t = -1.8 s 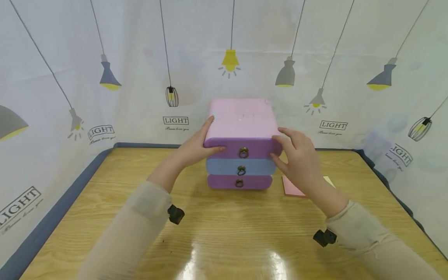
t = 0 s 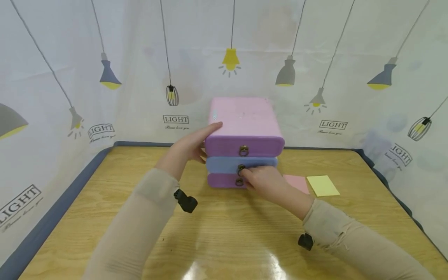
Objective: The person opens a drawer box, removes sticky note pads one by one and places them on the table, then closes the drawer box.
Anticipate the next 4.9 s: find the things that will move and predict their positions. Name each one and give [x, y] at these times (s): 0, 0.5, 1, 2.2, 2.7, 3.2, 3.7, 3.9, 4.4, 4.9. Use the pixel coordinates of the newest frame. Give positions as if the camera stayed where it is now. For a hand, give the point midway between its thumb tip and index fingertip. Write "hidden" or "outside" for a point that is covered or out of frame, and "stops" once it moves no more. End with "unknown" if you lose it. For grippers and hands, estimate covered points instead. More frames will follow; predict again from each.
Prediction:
blue plastic drawer with ring pull: [240, 165] [240, 166] [240, 167] [240, 167] [240, 165] [240, 166] [242, 169] [241, 172] [242, 179] [242, 183]
left hand: [220, 131] [219, 136] [219, 135] [214, 121] [224, 123] [225, 125] stops
right hand: [244, 177] [243, 178] [244, 177] [244, 175] [245, 175] [243, 176] [244, 182] [244, 186] [246, 196] [247, 201]

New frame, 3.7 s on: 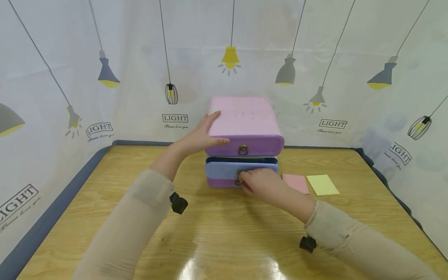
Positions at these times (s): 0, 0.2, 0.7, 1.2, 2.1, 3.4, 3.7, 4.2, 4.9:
blue plastic drawer with ring pull: [242, 168] [241, 172] [242, 178] [242, 182] stops
right hand: [244, 181] [244, 186] [246, 196] [247, 201] [245, 211] [262, 175] [260, 175] stops

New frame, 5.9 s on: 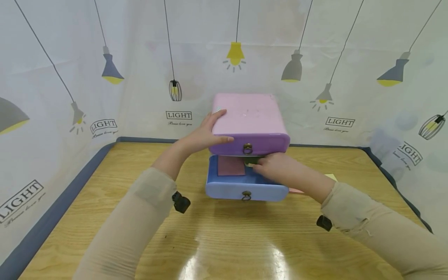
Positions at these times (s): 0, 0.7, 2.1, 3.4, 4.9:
yellow sticky note pad: [251, 163] [256, 161] [312, 158] [354, 176] [350, 181]
right hand: [259, 168] [265, 166] [315, 164] [355, 171] [352, 185]

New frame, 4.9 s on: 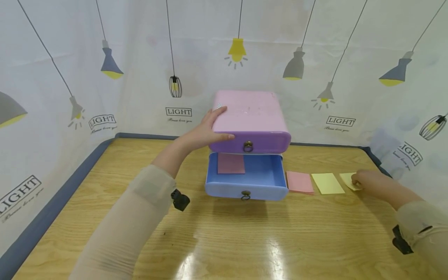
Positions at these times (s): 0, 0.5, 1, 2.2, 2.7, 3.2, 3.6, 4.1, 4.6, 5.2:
yellow sticky note pad: [349, 180] [350, 182] hidden hidden [371, 181] stops

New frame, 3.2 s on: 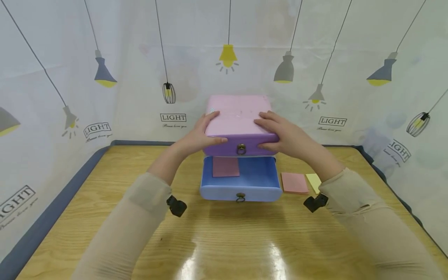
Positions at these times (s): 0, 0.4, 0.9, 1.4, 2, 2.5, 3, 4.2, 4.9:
pink sticky note pad: [225, 166] [225, 166] [225, 166] [232, 168] [234, 168] [234, 168] [234, 168] [233, 164] [225, 157]
left hand: [224, 125] [223, 126] [220, 134] [231, 168] [229, 175] [225, 170] [221, 171] [224, 167] [218, 161]

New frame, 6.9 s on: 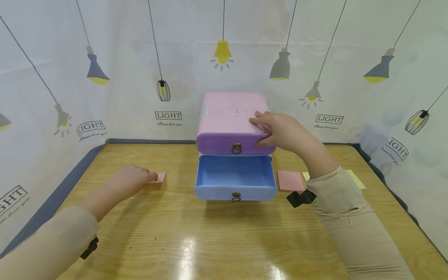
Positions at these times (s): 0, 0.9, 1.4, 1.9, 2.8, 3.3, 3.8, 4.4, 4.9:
blue plastic drawer with ring pull: [236, 182] [236, 182] [236, 182] [236, 184] [235, 171] [235, 165] stops
pink sticky note pad: [158, 178] [156, 185] [148, 183] stops
left hand: [154, 180] [163, 183] [196, 164] [215, 170] [215, 151] [217, 146] [233, 184] stops

